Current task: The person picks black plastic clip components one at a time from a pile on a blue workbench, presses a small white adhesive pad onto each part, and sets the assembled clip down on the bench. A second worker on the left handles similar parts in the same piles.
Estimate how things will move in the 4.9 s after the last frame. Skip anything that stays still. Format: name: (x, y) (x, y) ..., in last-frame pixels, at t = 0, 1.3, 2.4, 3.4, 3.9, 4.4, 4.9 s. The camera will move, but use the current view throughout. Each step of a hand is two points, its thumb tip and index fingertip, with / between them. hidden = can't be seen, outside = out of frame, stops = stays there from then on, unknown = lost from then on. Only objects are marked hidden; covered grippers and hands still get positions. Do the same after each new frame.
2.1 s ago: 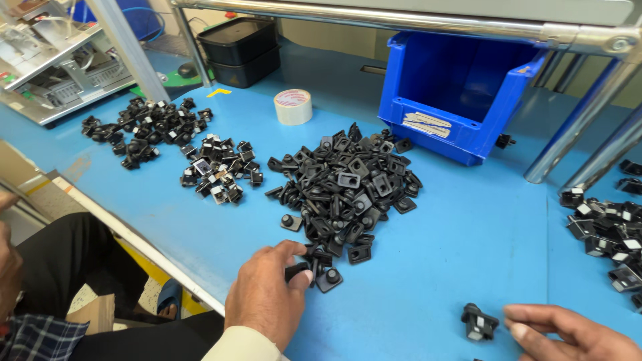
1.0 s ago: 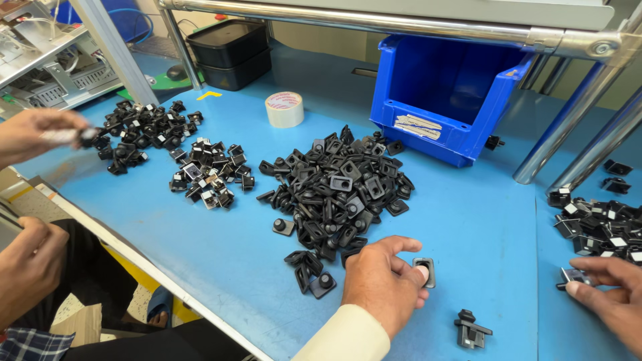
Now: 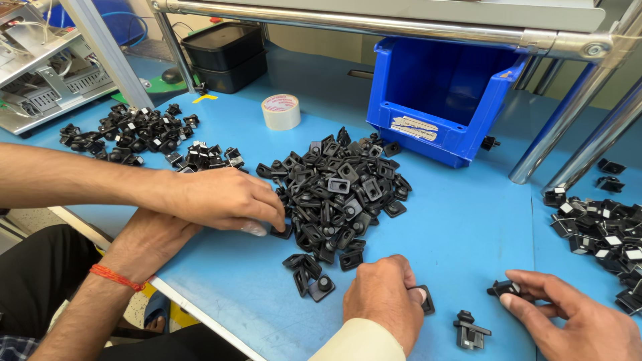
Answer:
black rubber clip cover: (424, 299) hidden (438, 271) (436, 262) stops
black clip with white pad: (505, 290) (453, 280) (448, 274) (447, 261) (445, 260) (443, 258) (448, 261)
left hand: (418, 296)/(408, 292) (432, 278)/(433, 284) (442, 278)/(425, 278) (439, 274)/(430, 286) (441, 274)/(433, 249) (445, 276)/(432, 248) (442, 274)/(427, 269)
right hand: (508, 305)/(518, 282) (454, 292)/(458, 266) (453, 285)/(451, 264) (449, 265)/(446, 254) (451, 266)/(446, 255) (455, 262)/(451, 255) (458, 266)/(454, 255)

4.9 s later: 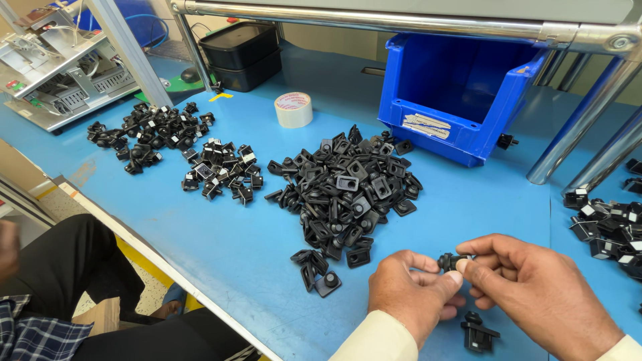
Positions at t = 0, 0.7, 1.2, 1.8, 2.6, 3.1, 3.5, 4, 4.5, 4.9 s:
black rubber clip cover: (446, 263) (442, 271) (436, 275) (439, 251) (450, 264) (448, 261) (450, 263) (459, 263) (468, 262) (467, 269)
black clip with white pad: (460, 262) (453, 269) (444, 270) (445, 251) (454, 265) (464, 272) (468, 277) (472, 273) stops
left hand: (454, 276)/(439, 270) (452, 280)/(457, 300) (436, 232)/(457, 293) (423, 236)/(453, 256) (442, 253)/(447, 263) (458, 264)/(454, 255) (467, 264)/(462, 258) (441, 263)/(434, 263) (491, 269)/(479, 253) (489, 281)/(466, 264)
right hand: (471, 268)/(468, 257) (457, 270)/(456, 262) (449, 277)/(448, 254) (485, 245)/(474, 257) (486, 260)/(467, 273) (482, 268)/(472, 282) (483, 263)/(475, 273) (561, 225)/(545, 242) (501, 260)/(484, 272) (499, 265)/(488, 275)

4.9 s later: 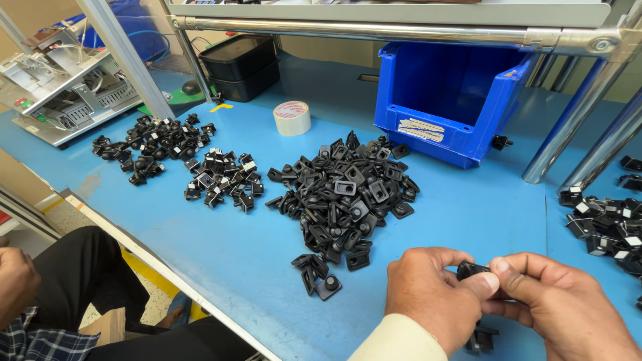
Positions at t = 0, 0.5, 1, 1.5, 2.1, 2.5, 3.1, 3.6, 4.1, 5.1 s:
black rubber clip cover: (468, 270) (481, 279) (483, 278) (485, 291) (499, 278) (503, 282) (499, 282) (488, 302) (483, 308) (483, 310)
black clip with white pad: (478, 274) (488, 283) (493, 285) (491, 296) (504, 284) (501, 286) (498, 289) (494, 310) (487, 312) (489, 320)
left hand: (489, 281)/(466, 265) (499, 290)/(479, 281) (488, 275)/(484, 277) (508, 302)/(481, 287) (517, 302)/(486, 270) (503, 297)/(491, 282) (517, 304)/(495, 274) (509, 333)/(479, 289) (502, 329)/(478, 296) (482, 301)/(468, 299)
right hand: (500, 265)/(490, 276) (518, 274)/(511, 278) (536, 292)/(511, 298) (519, 297)/(505, 301) (539, 288)/(527, 291) (534, 294)/(520, 297) (534, 283)/(521, 289) (515, 305)/(515, 296) (507, 310)/(509, 290) (505, 325)/(496, 295)

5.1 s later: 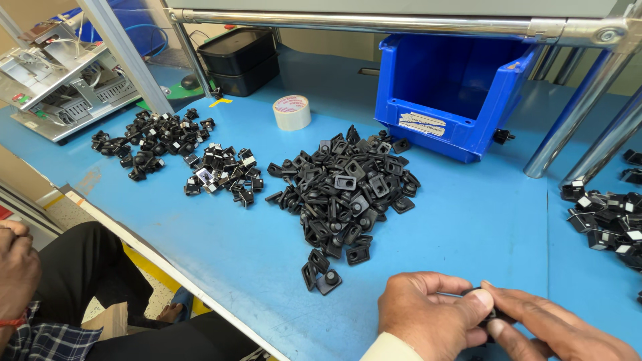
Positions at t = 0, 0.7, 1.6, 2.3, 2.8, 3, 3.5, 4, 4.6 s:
black rubber clip cover: (483, 304) (495, 289) (497, 293) (507, 302) (522, 316) (525, 321) (524, 289) (538, 294) (536, 290)
black clip with white pad: (488, 314) (503, 299) (506, 301) (516, 308) (531, 322) (532, 326) (535, 291) (549, 301) (543, 299)
left hand: (483, 295)/(469, 293) (494, 282)/(488, 282) (496, 290)/(488, 283) (504, 297)/(500, 290) (513, 313)/(507, 307) (508, 315)/(504, 308) (510, 278)/(504, 276) (563, 316)/(535, 275) (554, 323)/(538, 273)
right hand: (505, 318)/(497, 290) (519, 303)/(520, 279) (519, 304)/(515, 309) (539, 310)/(542, 316) (553, 317)/(555, 318) (557, 318)/(557, 316) (583, 320)/(579, 306) (602, 300)/(585, 288) (575, 309)/(579, 297)

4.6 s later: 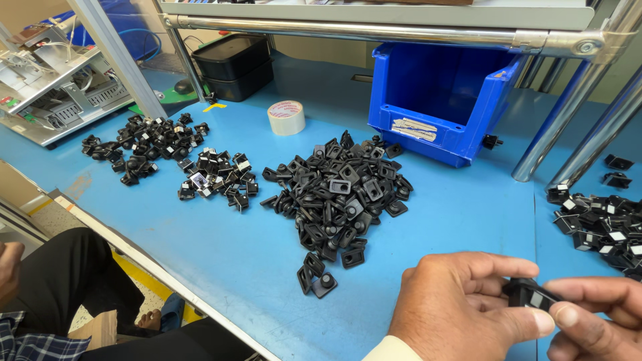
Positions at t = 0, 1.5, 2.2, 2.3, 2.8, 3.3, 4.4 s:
black rubber clip cover: (526, 290) (524, 307) (493, 283) (469, 299) (459, 280) stops
black clip with white pad: (533, 299) (524, 313) (490, 291) (468, 309) (468, 284) stops
black rubber clip cover: hidden hidden hidden hidden hidden (417, 294) (429, 315)
black clip with white pad: hidden hidden hidden hidden hidden (580, 213) (592, 279)
left hand: (543, 323)/(527, 274) (539, 325)/(512, 301) (447, 285)/(423, 269) (367, 271)/(362, 254) (343, 267)/(359, 252) (403, 292)/(414, 279) (415, 314)/(416, 301)
right hand: (563, 310)/(566, 298) (553, 326)/(547, 322) (520, 299)/(513, 288) (511, 299)/(503, 287) (577, 215)/(581, 187) (566, 225)/(569, 201) (583, 287)/(586, 262)

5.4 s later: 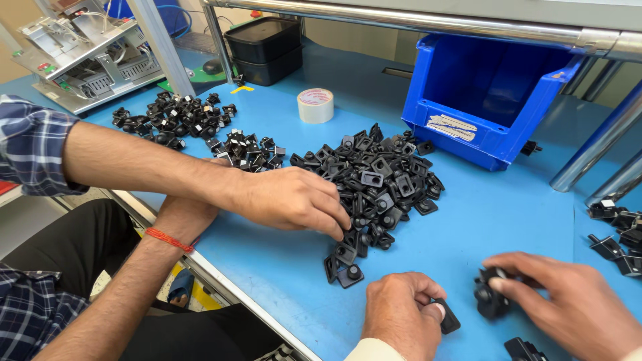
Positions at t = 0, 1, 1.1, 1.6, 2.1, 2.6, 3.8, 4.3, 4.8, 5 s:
black rubber clip cover: (488, 302) (494, 333) stops
black clip with white pad: (497, 308) (502, 341) stops
black rubber clip cover: (444, 315) (466, 292) (468, 292) (474, 289) (472, 291) (470, 294) (460, 277) (460, 272) (460, 269) (457, 265)
black clip with white pad: (493, 278) (507, 288) (508, 285) (488, 282) (479, 287) (478, 295) (473, 274) (472, 270) stops
left hand: (436, 310)/(440, 301) (459, 287)/(451, 281) (460, 285)/(452, 278) (473, 290)/(452, 283) (456, 279)/(454, 287) (455, 281)/(458, 296) (462, 277)/(450, 280) (470, 286)/(463, 261) (478, 286)/(455, 248) (476, 289)/(455, 291)
right hand: (496, 285)/(494, 266) (500, 296)/(501, 273) (504, 296)/(508, 274) (492, 290)/(491, 273) (484, 301)/(484, 275) (483, 307)/(478, 281) (471, 280)/(475, 271) (477, 279)/(473, 265) (479, 264)/(477, 268) (478, 262)/(475, 267)

